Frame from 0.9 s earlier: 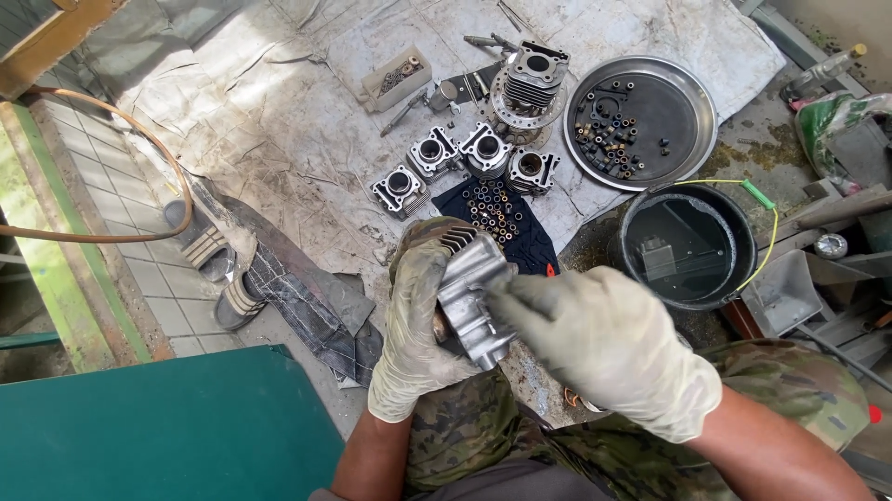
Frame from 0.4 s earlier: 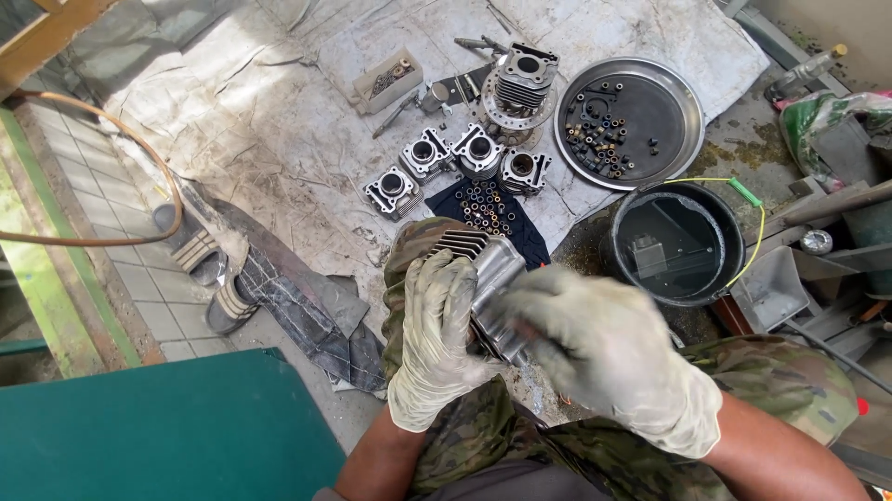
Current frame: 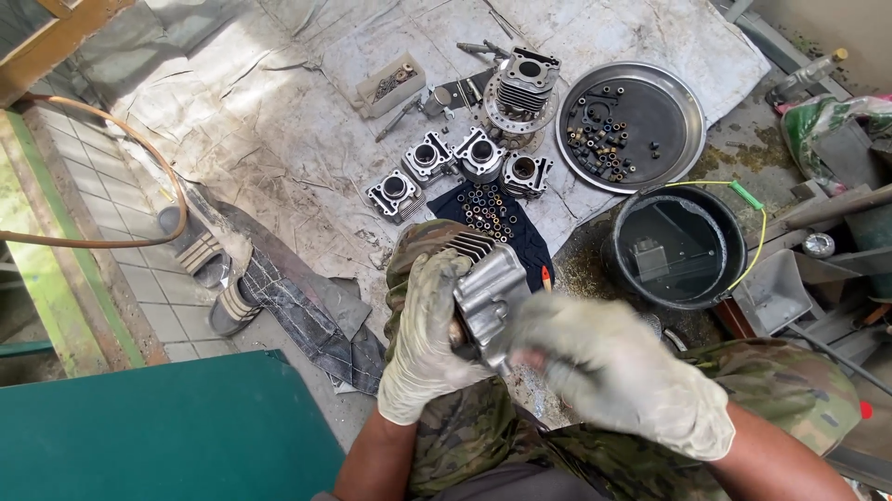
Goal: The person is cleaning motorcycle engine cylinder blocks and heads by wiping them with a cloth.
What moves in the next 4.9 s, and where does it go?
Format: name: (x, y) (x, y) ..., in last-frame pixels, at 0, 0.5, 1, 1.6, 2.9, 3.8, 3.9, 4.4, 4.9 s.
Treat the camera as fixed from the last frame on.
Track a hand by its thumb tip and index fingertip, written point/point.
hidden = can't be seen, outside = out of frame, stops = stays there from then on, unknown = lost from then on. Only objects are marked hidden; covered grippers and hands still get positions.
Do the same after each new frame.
silver finned cylinder head: (488, 296) (444, 296) (431, 300) (453, 303) (458, 303) (455, 303) (459, 309) (450, 306) (451, 308)
small dark scouring cloth: hidden (489, 271) (477, 288) (517, 275) (473, 246) (488, 275) (470, 242) (479, 267) (496, 264)
left hand: (509, 360)/(447, 279) (443, 357)/(398, 248) (429, 324)/(399, 273) (428, 306)/(433, 256) (430, 302)/(438, 258) (425, 307)/(434, 260) (435, 310)/(443, 261) (421, 307)/(432, 263) (422, 305)/(437, 262)
right hand: (519, 353)/(502, 345) (499, 295)/(491, 272) (497, 319)/(476, 288) (529, 313)/(516, 279) (483, 256)/(479, 245) (495, 285)/(492, 273) (467, 255)/(466, 249) (487, 285)/(478, 264) (493, 293)/(483, 268)

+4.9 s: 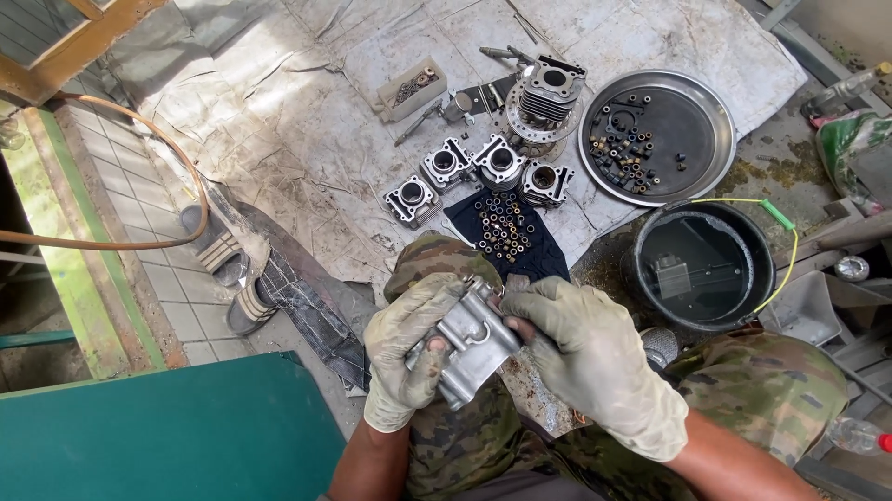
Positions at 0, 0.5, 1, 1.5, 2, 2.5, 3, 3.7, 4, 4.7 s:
silver finned cylinder head: (467, 341) (468, 344) (460, 342) (462, 342) (466, 344) (467, 341) (447, 318) (466, 328) (483, 323) (490, 300)
small dark scouring cloth: (513, 294) (491, 288) (480, 278) hidden hidden hidden (511, 334) (510, 339) (537, 325) hidden
left hand: (437, 339)/(453, 292) (437, 343)/(449, 295) (436, 339)/(447, 292) (433, 340)/(447, 294) (436, 341)/(449, 298) (437, 339)/(450, 290) (403, 329)/(407, 285) (472, 401)/(432, 277) (511, 381)/(441, 272) (548, 353)/(431, 259)
right hand: (509, 323)/(500, 298) (494, 305)/(486, 294) (501, 314)/(494, 284) (494, 310)/(479, 278) (508, 329)/(488, 292) (538, 341)/(503, 310) (525, 342)/(514, 321) (517, 341)/(509, 337) (544, 328)/(534, 321) (540, 309)/(522, 281)

